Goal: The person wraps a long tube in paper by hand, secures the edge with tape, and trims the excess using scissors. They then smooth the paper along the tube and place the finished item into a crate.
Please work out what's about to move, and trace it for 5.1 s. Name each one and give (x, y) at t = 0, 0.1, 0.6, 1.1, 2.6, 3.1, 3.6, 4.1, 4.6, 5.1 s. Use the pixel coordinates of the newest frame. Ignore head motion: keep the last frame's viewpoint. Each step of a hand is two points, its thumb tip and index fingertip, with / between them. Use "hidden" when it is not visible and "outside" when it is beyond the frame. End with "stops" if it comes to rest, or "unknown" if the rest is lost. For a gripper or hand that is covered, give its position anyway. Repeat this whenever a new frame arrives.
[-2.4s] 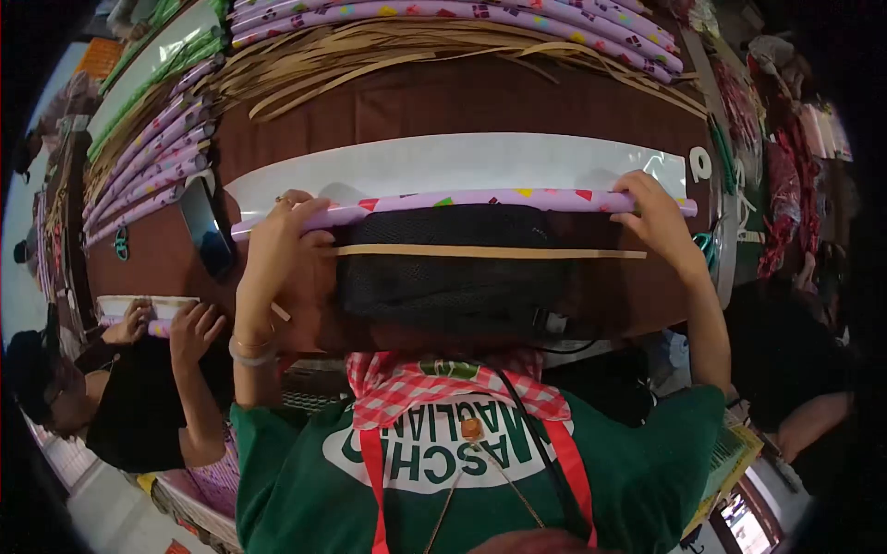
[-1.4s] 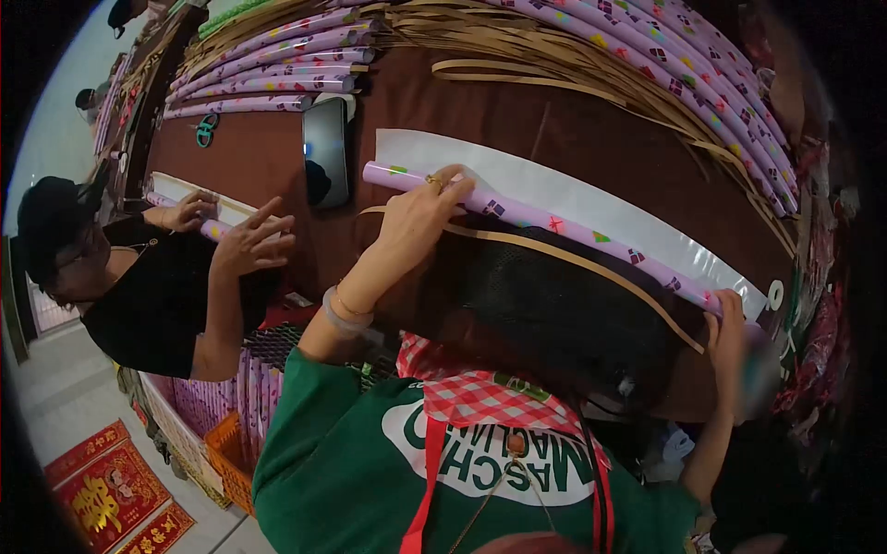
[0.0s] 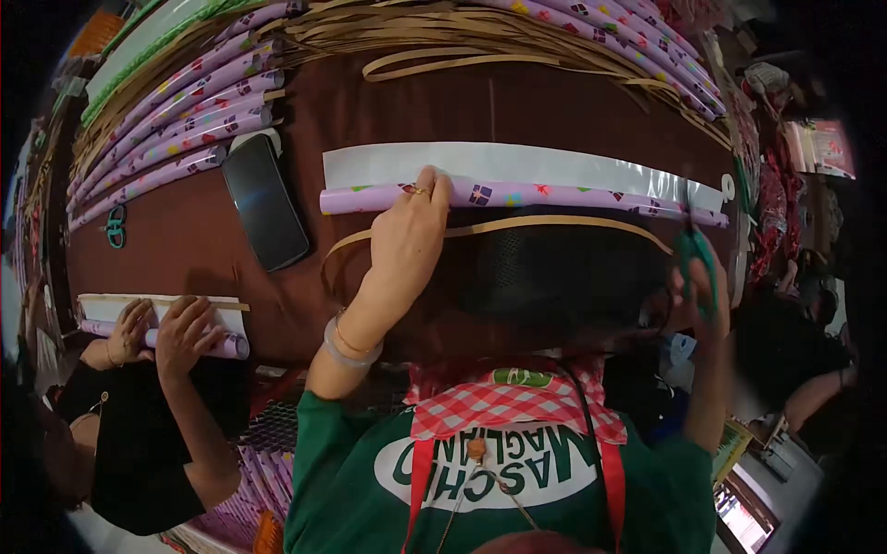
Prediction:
purple patterned wrapping paper roll: (534, 195) (529, 195) (515, 194) (514, 195) (517, 196) (514, 194) (519, 194) (570, 194) (558, 195) (574, 191)
teal-handled scissors: (693, 247) (634, 222) (559, 198) (555, 196) (539, 198) (552, 169) (660, 136) (741, 267) (724, 255) (653, 208)
left hand: (434, 204)/(437, 180) (430, 206)/(435, 180) (431, 212)/(436, 179) (431, 210)/(437, 180) (430, 211)/(438, 180) (431, 210)/(441, 178) (429, 210)/(442, 181) (445, 209)/(457, 179) (439, 205)/(448, 177) (417, 210)/(442, 172)
right hand: (695, 266)/(682, 229) (623, 245)/(627, 208) (563, 215)/(571, 188) (564, 216)/(564, 182) (534, 209)/(549, 190) (547, 131)/(546, 183) (676, 124)/(637, 114) (736, 271)/(741, 273) (724, 259)/(735, 239) (664, 226)/(655, 199)

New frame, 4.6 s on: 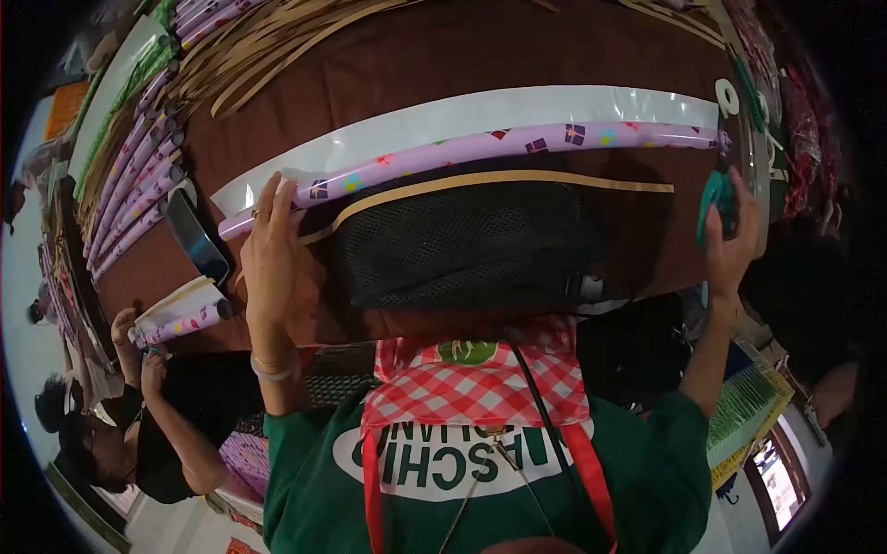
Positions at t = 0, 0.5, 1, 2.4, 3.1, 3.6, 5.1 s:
purple patterned wrapping paper roll: (441, 152) (430, 156) (419, 158) (475, 150) (452, 152) (440, 159) (396, 134)
teal-handled scissors: (718, 197) (541, 142) (505, 142) (746, 198) (728, 206) stops
long tan paper strip: (443, 183) (443, 183) (443, 183) (443, 183) (443, 183) (443, 183) (494, 218)
left hand: (294, 212)/(291, 185) (284, 220)/(291, 179) (284, 228)/(287, 177) (290, 218)/(286, 169) (288, 225)/(287, 189) (303, 220)/(290, 182) (301, 296)/(309, 304)
right hand: (719, 202)/(736, 171) (578, 167)/(568, 127) (551, 170)/(535, 129) (740, 204)/(757, 204) (671, 152)/(673, 126) (674, 153)/(670, 121) (561, 239)/(561, 271)

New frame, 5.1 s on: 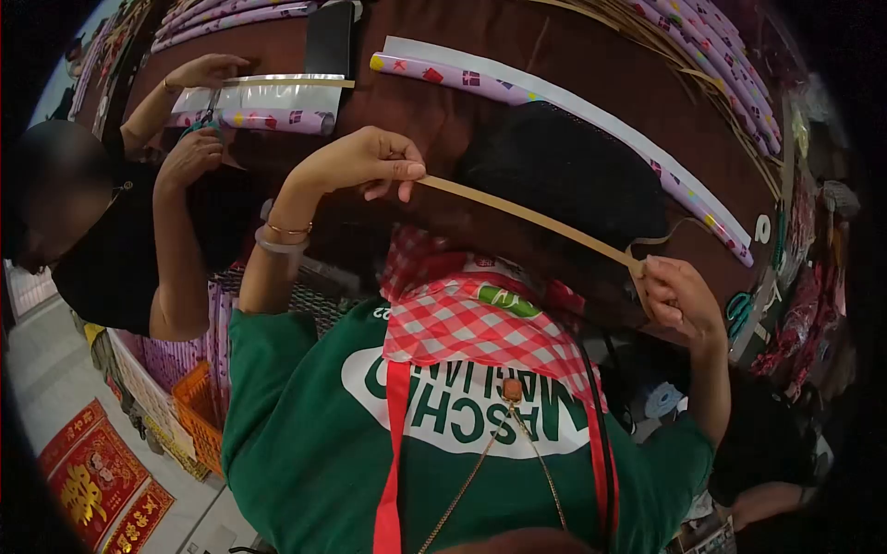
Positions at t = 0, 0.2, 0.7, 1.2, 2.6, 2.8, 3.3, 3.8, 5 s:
long tan paper strip: (568, 230) (562, 227) (566, 264) (577, 310) (524, 149) (525, 153) (528, 156) (529, 153) (558, 196)
left hand: (421, 166)/(414, 181) (418, 173)/(418, 186) (408, 194)/(404, 194) (386, 188)/(388, 179) (370, 70)/(350, 66) (368, 74)/(348, 70) (366, 74)/(350, 67) (370, 73)/(351, 66) (366, 63)/(347, 57)
right hand: (652, 256)/(640, 279) (657, 261)/(641, 284) (661, 333)/(666, 319) (681, 408)/(686, 378) (670, 185)/(668, 202) (669, 187)/(665, 202) (670, 193)/(666, 202) (686, 206)/(680, 216) (765, 279)/(758, 285)

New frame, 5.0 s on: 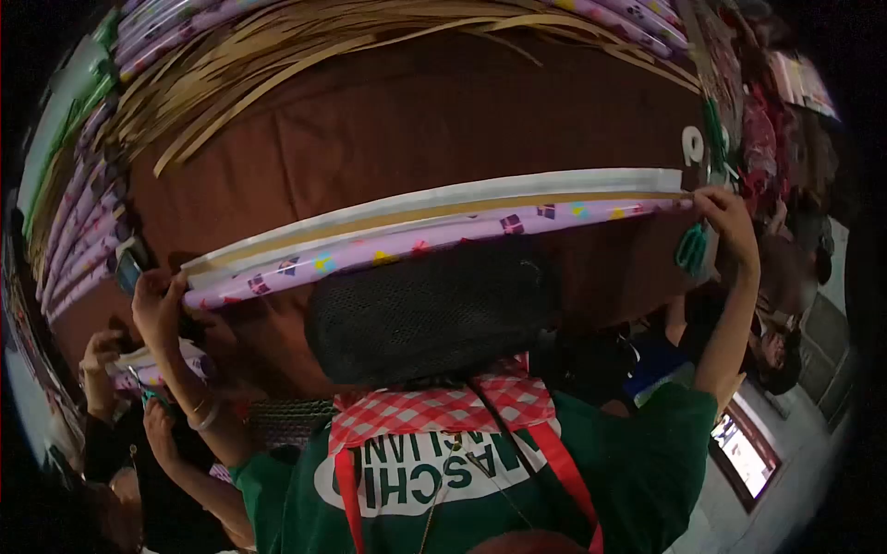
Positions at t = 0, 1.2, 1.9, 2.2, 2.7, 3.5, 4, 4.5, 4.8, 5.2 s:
long tan paper strip: (427, 213) (439, 205) (443, 205) (444, 205) (446, 204) (442, 193) (430, 184) (428, 173) (435, 169) (434, 165)
right hand: (697, 193)/(692, 196) (685, 183)/(683, 171) (678, 182)/(678, 173) (677, 182)/(678, 172) (681, 181)/(685, 176) (688, 174)/(681, 171) (682, 177)/(681, 169) (573, 180)/(574, 173) (560, 181)/(562, 174) (517, 187)/(520, 181)

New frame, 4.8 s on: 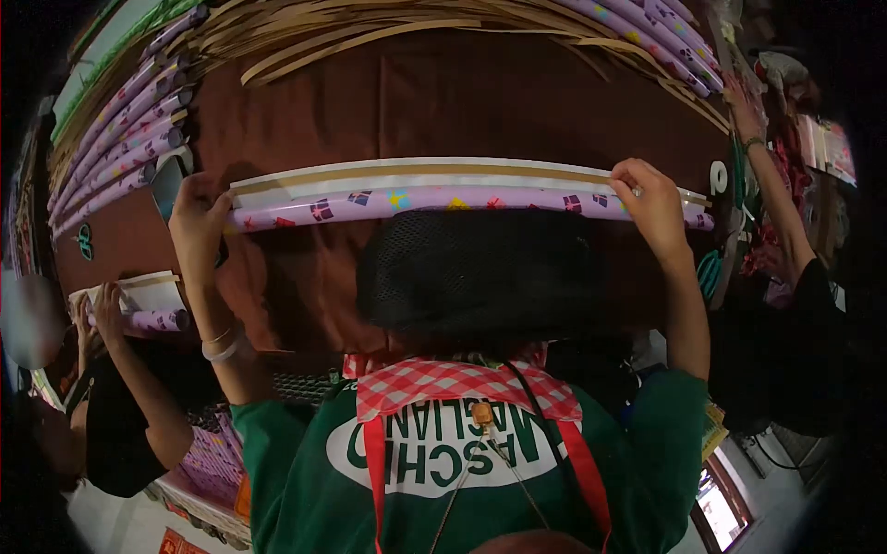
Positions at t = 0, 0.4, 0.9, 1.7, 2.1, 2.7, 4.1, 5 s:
purple patterned wrapping paper roll: (482, 199) (482, 199) (482, 199) (482, 199) (465, 192) (483, 192) (497, 197) (480, 200)
left hand: (226, 192)/(213, 181) (227, 192)/(211, 175) (333, 186)/(331, 170) (386, 184)/(383, 181) (277, 210)/(272, 193) (370, 219)/(375, 194) (472, 185)/(469, 176) (450, 195)/(458, 176)
right hand: (614, 181)/(616, 176) (581, 176)/(583, 171) (549, 167)/(551, 164) (534, 166)/(539, 163) (538, 169)/(541, 166) (651, 238)/(653, 227) (661, 210)/(661, 199) (612, 198)/(610, 188)

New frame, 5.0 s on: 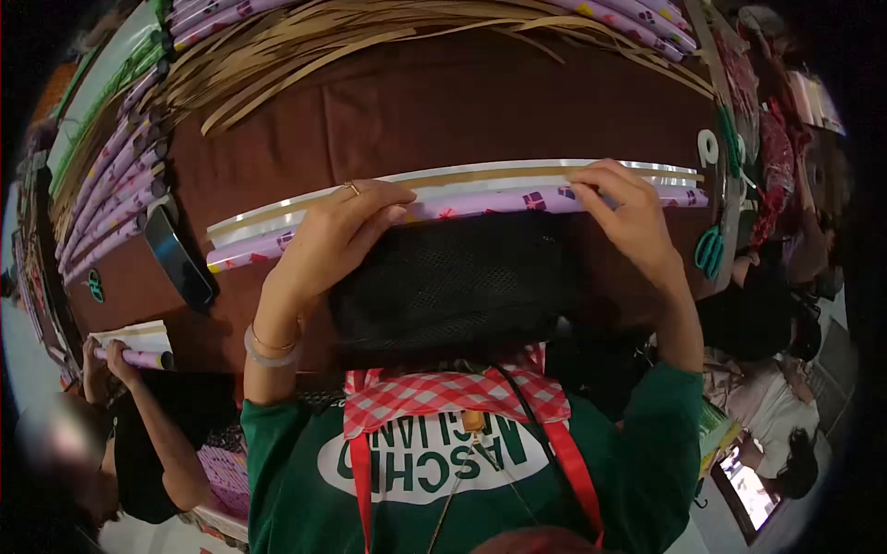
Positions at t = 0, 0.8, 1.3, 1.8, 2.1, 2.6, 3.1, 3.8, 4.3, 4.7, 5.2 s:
purple patterned wrapping paper roll: (457, 206) (435, 210) (450, 208) (459, 200) (459, 201) (448, 205) (421, 208) (389, 215) (393, 211) (399, 204) (404, 204)
teal-handled scissors: (710, 247) (710, 247) (710, 247) (710, 247) (715, 229) (711, 256) (564, 218) (547, 203) (543, 205) (541, 203) (554, 194)
long tan paper strip: (455, 177) (452, 182) (447, 153) stops
left hand: (399, 215)/(406, 195) (425, 208)/(410, 198) (315, 248)/(327, 213) (320, 239)/(326, 200) (317, 240)/(325, 201) (330, 232)/(330, 196) (341, 234)/(346, 195) (339, 232)/(346, 199) (349, 224)/(353, 202) (354, 222)/(353, 208) (356, 215)/(356, 198)
right hand: (580, 190)/(578, 179) (469, 174)/(470, 143) (605, 215)/(598, 180) (604, 209)/(603, 173) (703, 227)/(717, 228) (714, 255)/(713, 238) (554, 246)/(572, 185) (541, 229)/(562, 174) (540, 222)/(561, 186) (526, 222)/(557, 205) (544, 210)/(565, 197)

